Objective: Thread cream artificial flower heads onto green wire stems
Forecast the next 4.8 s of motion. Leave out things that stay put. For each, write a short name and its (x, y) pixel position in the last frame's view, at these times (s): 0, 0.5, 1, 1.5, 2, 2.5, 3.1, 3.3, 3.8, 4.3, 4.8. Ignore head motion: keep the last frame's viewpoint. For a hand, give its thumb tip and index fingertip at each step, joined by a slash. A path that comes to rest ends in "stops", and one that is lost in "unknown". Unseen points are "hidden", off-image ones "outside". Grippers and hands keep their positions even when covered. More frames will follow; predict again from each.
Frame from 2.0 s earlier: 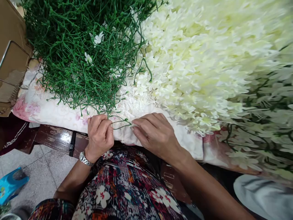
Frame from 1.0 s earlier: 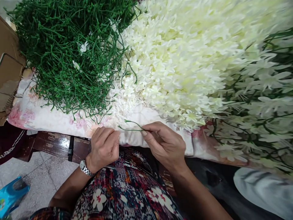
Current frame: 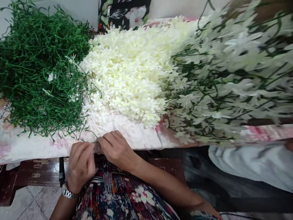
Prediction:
cream flower head: hidden hidden (124, 135) (102, 152) (101, 151) (105, 147) (112, 146) (112, 146) (111, 147) (111, 146) (109, 154)
white plastic stamen: hidden hidden hidden (112, 136) (114, 138) (127, 147) (118, 146) (118, 147) (114, 146) hidden hidden
left hand: (88, 152)/(94, 147) (90, 147)/(96, 143) (116, 142)/(117, 137) (97, 151)/(98, 150) (97, 151)/(99, 152) (104, 145)/(103, 147) (110, 145)/(110, 148) (110, 145)/(110, 149) (108, 147)/(109, 149) (106, 146)/(108, 145) (108, 153)/(109, 154)
right hand: (101, 145)/(100, 143) (140, 118)/(139, 117) (132, 137)/(131, 138) (117, 139)/(114, 138) (119, 140)/(116, 141) (124, 149)/(123, 147) (116, 147)/(115, 145) (116, 148)/(114, 147) (115, 148)/(112, 147) (115, 149)/(113, 148) (114, 155)/(110, 155)

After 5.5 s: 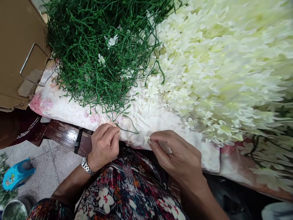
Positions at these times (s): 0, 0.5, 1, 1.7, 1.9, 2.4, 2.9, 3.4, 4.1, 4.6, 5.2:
forked green wire stem: (130, 126) (127, 128) (135, 129) (134, 134) (139, 138) (151, 149) (143, 145) (147, 150) (149, 149) (146, 149) (145, 146)
cream flower head: (149, 141) (140, 141) (133, 141) (163, 153) (167, 157) (151, 153) (157, 153) (151, 153) (151, 151) (148, 149) (147, 147)
left hand: (116, 134)/(120, 134) (119, 137)/(122, 135) (133, 135)/(131, 132) (132, 143)/(138, 145) (136, 147)/(142, 148) (149, 153)/(152, 156) (140, 145)/(149, 145) (143, 150)/(153, 152) (146, 151)/(148, 157) (145, 149)/(143, 158) (144, 146)/(143, 155)
right hand: (152, 142)/(150, 141) (136, 140)/(133, 140) (138, 143)/(136, 143) (162, 152)/(165, 153) (165, 154)/(167, 155) (152, 153)/(155, 153) (158, 155)/(162, 154) (155, 155)/(157, 154) (154, 153)/(153, 152) (151, 152)/(149, 152) (155, 153)/(153, 147)

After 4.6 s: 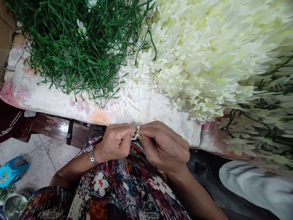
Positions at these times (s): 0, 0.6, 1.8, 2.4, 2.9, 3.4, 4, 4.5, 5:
forked green wire stem: (135, 134) (131, 130) (132, 129) (130, 128) (123, 127) (134, 134) (124, 134) (128, 134) (127, 125)
cream flower head: (137, 133) (136, 131) (134, 128) (133, 127) (128, 126) (128, 127) (110, 118) (109, 132) (107, 124)
white plastic stamen: hidden (149, 133) hidden hidden (135, 126) (131, 128) hidden hidden hidden
left hand: (134, 133)/(132, 143) (133, 131)/(132, 140) (131, 129)/(127, 139) (132, 128)/(127, 139) (124, 127)/(126, 134) (130, 134)/(130, 130) (119, 135)/(117, 123) (129, 138)/(133, 119) (126, 124)/(130, 123)
right hand: (140, 136)/(138, 136) (144, 136)/(141, 131) (139, 129)/(136, 130) (136, 130)/(135, 129) (153, 136)/(152, 126) (140, 141)/(136, 139) (139, 142)/(130, 143) (140, 138)/(133, 138) (182, 99)/(185, 104)

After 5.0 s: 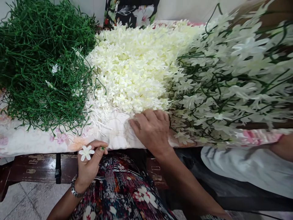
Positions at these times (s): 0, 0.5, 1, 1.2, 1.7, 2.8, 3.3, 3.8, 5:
forked green wire stem: (102, 149) (98, 144) (80, 146) (79, 145) (90, 150) (94, 150) (98, 151) (106, 151) (111, 150)
cream flower head: (86, 153) (88, 144) (73, 151) (72, 149) (85, 158) (86, 154) (89, 157) (93, 160) (108, 159)
cream flower head: hidden (112, 139) (92, 142) (91, 141) (100, 143) (104, 149) (108, 149) (114, 152) (114, 150)
left hand: (101, 148)/(105, 146) (107, 144)/(106, 141) (88, 145)/(86, 145) (87, 144)/(86, 144) (98, 148)/(98, 146) (101, 150)/(103, 149) (103, 152)/(107, 149) (105, 152)/(110, 149) (105, 154)/(111, 155)
right hand: (135, 118)/(139, 121) (119, 149)/(115, 146) (104, 135)/(106, 136) (105, 136)/(107, 138) (105, 145)/(103, 147) (108, 151)/(105, 149) (112, 151)/(109, 150) (119, 154)/(115, 155) (118, 151)/(114, 152)

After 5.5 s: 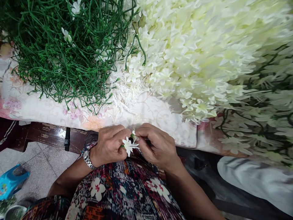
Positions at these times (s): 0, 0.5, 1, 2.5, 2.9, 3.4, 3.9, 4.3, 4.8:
forked green wire stem: (130, 137) (127, 145) (128, 144) (126, 136) (130, 137) (120, 139) (121, 139) (127, 137) (129, 138)
cream flower head: (128, 145) (130, 147) (132, 146) (117, 135) (124, 135) (125, 137) (126, 137) (118, 134) (120, 139)
cream flower head: (134, 134) (133, 133) (134, 132) (134, 139) (137, 137) (136, 136) (133, 136) (135, 136) (135, 141)
white plastic stamen: (135, 146) (137, 148) (139, 145) (123, 134) (129, 133) (131, 135) hidden hidden hidden
left hand: (123, 139)/(129, 140) (126, 139)/(129, 140) (127, 138)/(130, 140) (129, 138)/(129, 146) (130, 139)/(130, 146) (127, 137)/(131, 144) (125, 139)/(130, 146) (131, 137)/(129, 146) (129, 141)/(128, 148)
right hand: (138, 137)/(135, 138) (138, 137)/(135, 137) (138, 135)/(135, 136) (142, 144)/(138, 142) (142, 140)/(138, 140) (140, 137)/(138, 140) (137, 136)/(136, 139) (142, 145)/(139, 137) (144, 144)/(139, 143)

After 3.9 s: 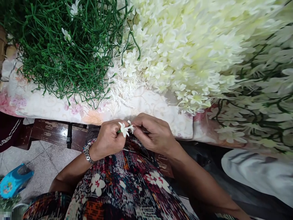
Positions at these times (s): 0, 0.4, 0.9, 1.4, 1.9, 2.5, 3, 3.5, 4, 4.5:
forked green wire stem: (120, 131) (124, 127) (126, 129) (127, 129) (119, 131) (134, 122) (132, 122) (128, 121) stops
cream flower head: (124, 129) (116, 125) (119, 130) (123, 130) (123, 129) (146, 125) (139, 128) (139, 133) (134, 139) (126, 151)
cream flower head: (131, 127) (132, 126) (132, 131) (133, 129) (131, 128) (149, 121) (140, 122) (135, 122) (135, 121) (132, 121)
white plastic stamen: hidden (139, 127) hidden hidden hidden hidden (145, 121) (142, 123) hidden hidden
left hand: (124, 130)/(128, 136) (128, 127)/(126, 136) (127, 132)/(126, 138) (127, 130)/(126, 139) (127, 130)/(128, 137) (127, 127)/(133, 126) (129, 125)/(135, 123) (126, 122)/(132, 122) stops
right hand: (135, 127)/(133, 129) (138, 134)/(135, 126) (140, 133)/(135, 132) (137, 129)/(134, 131) (136, 129)/(133, 130) (149, 126)/(148, 128) (145, 128)/(141, 131) (146, 129)/(142, 122) (140, 124)/(137, 123) (138, 122)/(135, 124)

